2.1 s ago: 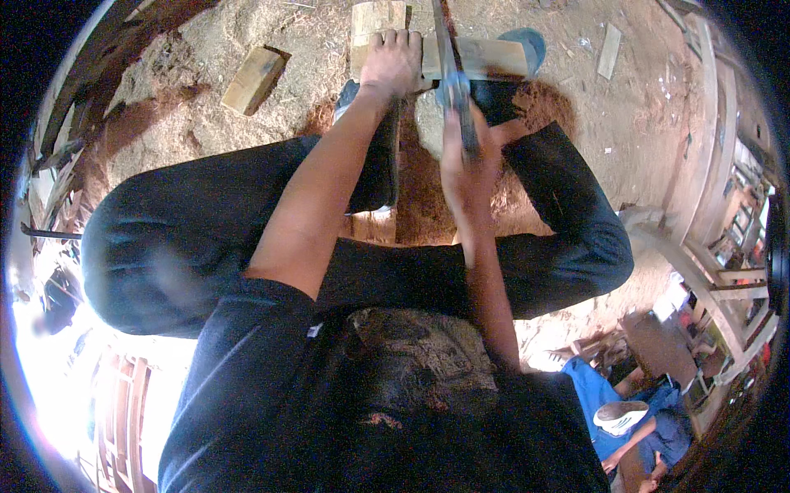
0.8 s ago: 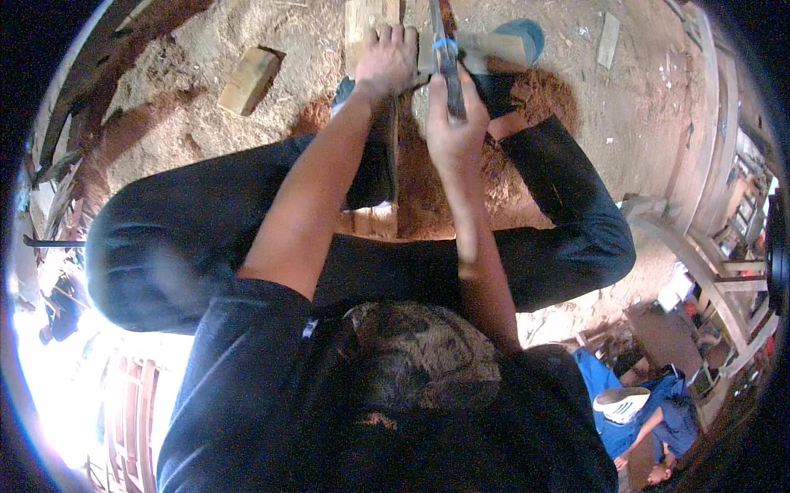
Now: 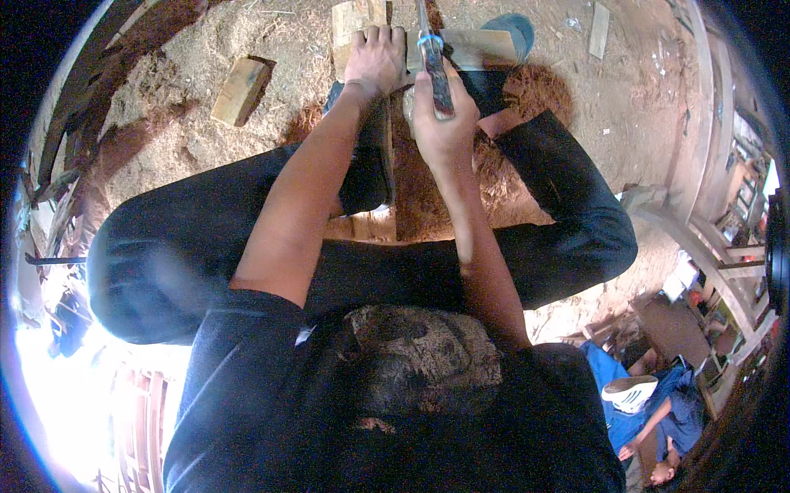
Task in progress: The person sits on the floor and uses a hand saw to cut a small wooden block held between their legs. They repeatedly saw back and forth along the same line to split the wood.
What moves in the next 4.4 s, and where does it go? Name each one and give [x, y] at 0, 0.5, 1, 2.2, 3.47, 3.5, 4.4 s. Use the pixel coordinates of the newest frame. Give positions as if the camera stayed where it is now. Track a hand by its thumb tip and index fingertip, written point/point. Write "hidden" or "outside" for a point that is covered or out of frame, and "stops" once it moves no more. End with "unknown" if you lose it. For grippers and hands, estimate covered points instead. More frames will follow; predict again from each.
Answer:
hand saw with blue band on handle: [430, 39] [434, 95] [439, 114] [443, 113] [433, 51] [429, 49] [444, 127]
right hand: [424, 89]/[431, 72] [426, 136]/[434, 110] [434, 146]/[444, 125] [439, 141]/[447, 121] [425, 117]/[430, 102] [421, 110]/[426, 94] [433, 164]/[445, 134]

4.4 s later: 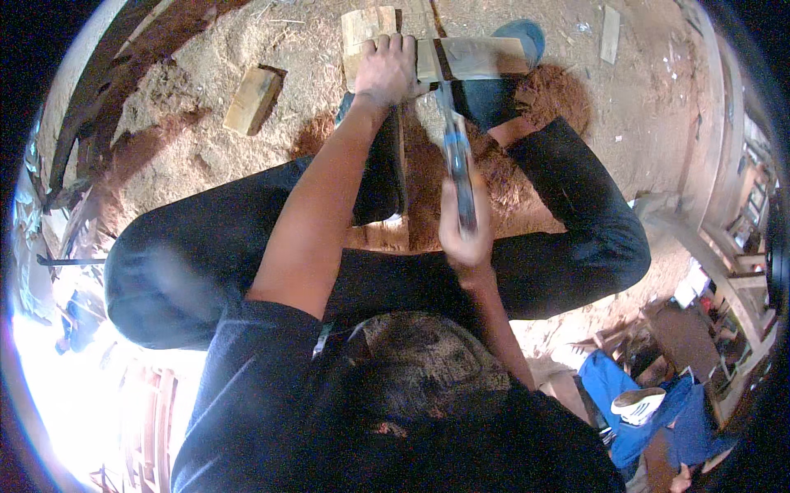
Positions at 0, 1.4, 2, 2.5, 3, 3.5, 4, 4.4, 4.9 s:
hand saw with blue band on handle: [454, 138] [442, 48] [457, 129] [453, 76] [449, 105] [444, 110] [433, 97] [438, 89] [443, 79]
curved wooden piece: [434, 58] [435, 55] [432, 56] [439, 56] [437, 56] [434, 62] [434, 62] [436, 49] [438, 39]
left hand: [419, 81]/[405, 42] [413, 75]/[398, 40] [419, 78]/[401, 39] [428, 81]/[407, 40] [421, 81]/[405, 37] [481, 83]/[469, 38] [528, 430]/[536, 405] [611, 294]/[579, 257] [405, 10]/outside
right hand: [443, 176]/[456, 146] [435, 101]/[436, 86] [450, 163]/[457, 143] [445, 126]/[449, 112] [448, 157]/[453, 137] [432, 150]/[447, 128] [434, 134]/[444, 111] [422, 141]/[440, 113] [430, 129]/[443, 106]

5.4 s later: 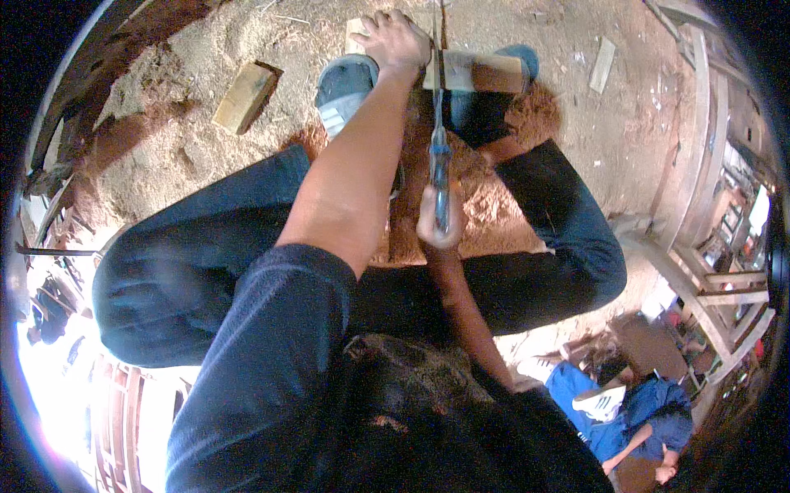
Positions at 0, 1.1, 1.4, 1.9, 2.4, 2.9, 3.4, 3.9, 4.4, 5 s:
hand saw with blue band on handle: [439, 145] [443, 114] [438, 142] [442, 90] [441, 154] [445, 87] [436, 138] [442, 183] [435, 75] [437, 138]
curved wooden piece: [441, 69] [446, 69] [439, 68] [442, 67] [439, 68] [443, 62] [427, 64] [421, 60] [435, 62] [434, 69]
left hand: [412, 19]/[399, 14] [408, 21]/[394, 17] [405, 21]/[391, 18] [406, 23]/[392, 19] [406, 21]/[392, 18] [404, 22]/[387, 18] [397, 20]/[387, 19] [390, 22]/[379, 13] [381, 19]/[363, 10] [406, 21]/[390, 19]
right hand: [428, 171]/[444, 147] [429, 153]/[447, 128] [428, 166]/[438, 143] [434, 146]/[442, 127] [435, 184]/[446, 163] [435, 135]/[439, 119] [427, 191]/[444, 164] [430, 210]/[452, 179] [409, 132]/[429, 107] [425, 166]/[446, 142]

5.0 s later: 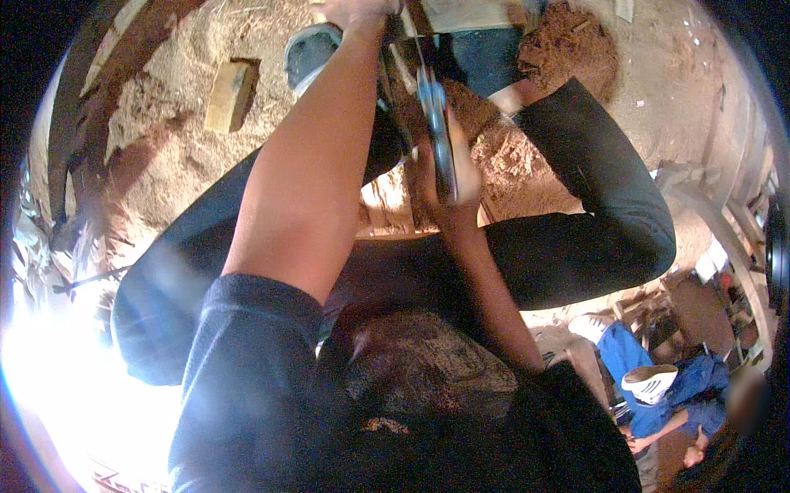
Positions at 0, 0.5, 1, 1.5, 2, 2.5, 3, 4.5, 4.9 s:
hand saw with blue band on handle: [430, 92] [433, 31] [445, 113] [495, 15] [548, 73] [554, 80] [500, 63] [514, 114] [469, 127]
curved wooden piece: [432, 15] [454, 6] [439, 12] outside [426, 0] [426, 13] outside [407, 13] [412, 18]
left hand: outside outside outside outside [383, 40]/outside [379, 35]/[365, 8] [392, 25]/outside [391, 44]/[348, 13] [405, 45]/[360, 15]
right hand: [421, 129]/[443, 95] [422, 107]/[435, 83] [431, 127]/[441, 96] [558, 84]/[535, 89] [559, 126]/[546, 113] [557, 127]/[545, 107] [520, 117]/[514, 103] [530, 182]/[537, 149] [487, 188]/[498, 156]

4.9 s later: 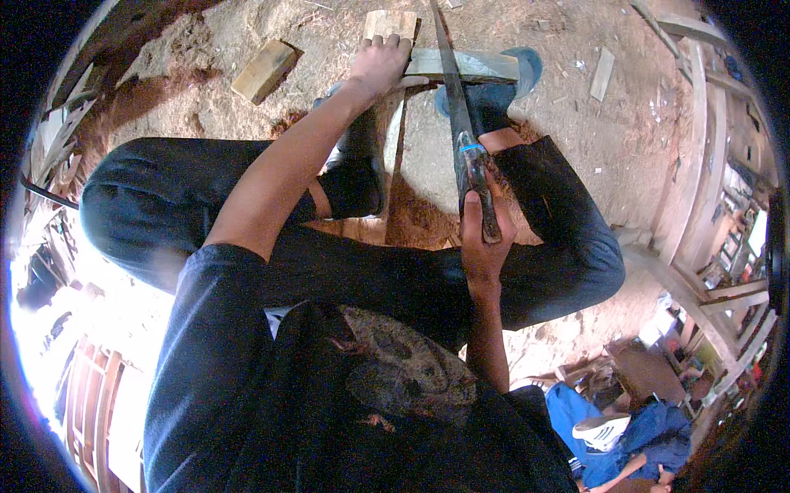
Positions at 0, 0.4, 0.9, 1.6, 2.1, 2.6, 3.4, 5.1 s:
hand saw with blue band on handle: [467, 144] [457, 143] [456, 146] [459, 183] [464, 212] [453, 126] [446, 96] [449, 114]
right hand: [473, 195]/[484, 173] [464, 197]/[472, 176] [463, 210]/[472, 191] [459, 243]/[475, 217] [458, 257]/[476, 228] [444, 184]/[458, 159] [444, 151]/[455, 127] [443, 141]/[455, 123]

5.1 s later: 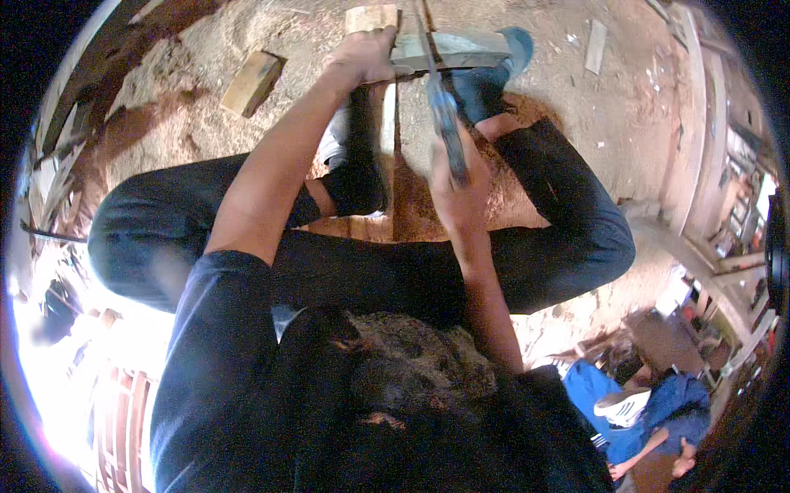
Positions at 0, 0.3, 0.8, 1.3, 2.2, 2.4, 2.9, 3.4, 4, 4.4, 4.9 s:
hand saw with blue band on handle: [441, 101] [454, 115] [455, 139] [448, 124] [429, 51] [451, 124] [438, 103] [429, 65] [443, 116] [446, 117] [434, 57]
right hand: [437, 130]/[448, 109] [450, 153]/[456, 134] [446, 185]/[460, 161] [439, 163]/[453, 139] [426, 101]/[431, 86] [443, 156]/[455, 137] [431, 141]/[439, 120] [423, 119]/[432, 101] [439, 145]/[442, 125] [436, 146]/[443, 128] [427, 111]/[436, 92]

